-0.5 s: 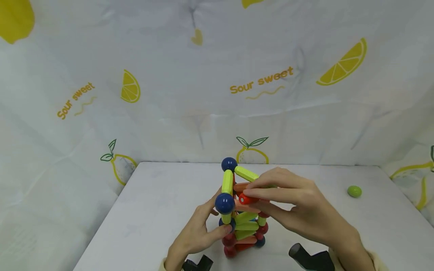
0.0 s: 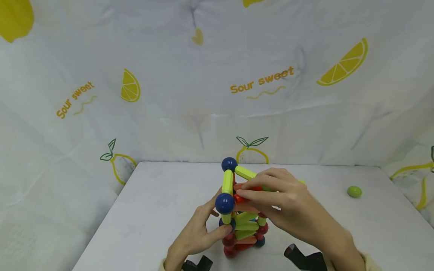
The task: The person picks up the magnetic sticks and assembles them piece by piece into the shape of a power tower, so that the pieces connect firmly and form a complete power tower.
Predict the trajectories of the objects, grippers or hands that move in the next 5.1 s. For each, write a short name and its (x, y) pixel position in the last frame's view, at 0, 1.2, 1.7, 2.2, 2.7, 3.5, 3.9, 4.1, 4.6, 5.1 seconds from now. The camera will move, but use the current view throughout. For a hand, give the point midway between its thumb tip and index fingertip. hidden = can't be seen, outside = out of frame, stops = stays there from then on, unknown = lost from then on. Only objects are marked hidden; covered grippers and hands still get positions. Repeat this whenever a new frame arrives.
red magnetic stick: (245, 196) (236, 192) stops
salmon magnetic stick: (294, 191) (294, 191) (290, 192) (287, 177) (272, 167) (255, 169) stops
salmon magnetic stick: (289, 186) (289, 186) (289, 186) (289, 186) (289, 186) (289, 186) (289, 186) (286, 187) (289, 193) (274, 162)
right hand: (248, 205) (291, 180) (296, 195) (289, 175) (269, 159) (260, 163) (283, 175) (288, 188) (291, 193) (273, 162)

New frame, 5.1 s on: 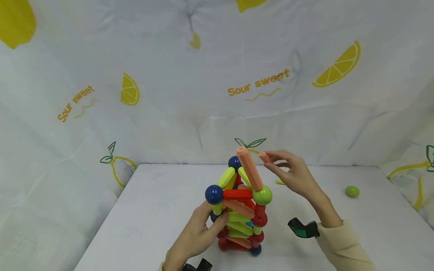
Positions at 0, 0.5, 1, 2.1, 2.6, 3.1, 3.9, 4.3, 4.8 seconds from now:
magnetic stick and ball tower: (239, 211) (239, 211) (239, 211) (246, 213) stops
red magnetic stick: (237, 194) (238, 194) (238, 194) (247, 200) (248, 199) (248, 201) (264, 189) (258, 194) hidden
salmon magnetic stick: (250, 168) (250, 168) (250, 168) (259, 171) (259, 171) (259, 171) (262, 157) (260, 153) (260, 152)
salmon magnetic stick: (268, 161) (237, 148) (234, 152) (238, 159) (238, 159) (237, 161) (239, 164) stops
lime green magnetic stick: (282, 181) hidden hidden (286, 183) (287, 191) (281, 170) (289, 167) (265, 180) (258, 178)
left hand: (235, 204) (234, 205) (234, 205) (240, 222) (237, 214) (237, 214) (249, 212) (246, 211) (236, 173)
right hand: (270, 163) (241, 151) (238, 156) (288, 187) (291, 192) (283, 170) (299, 161) (273, 173) (261, 177)

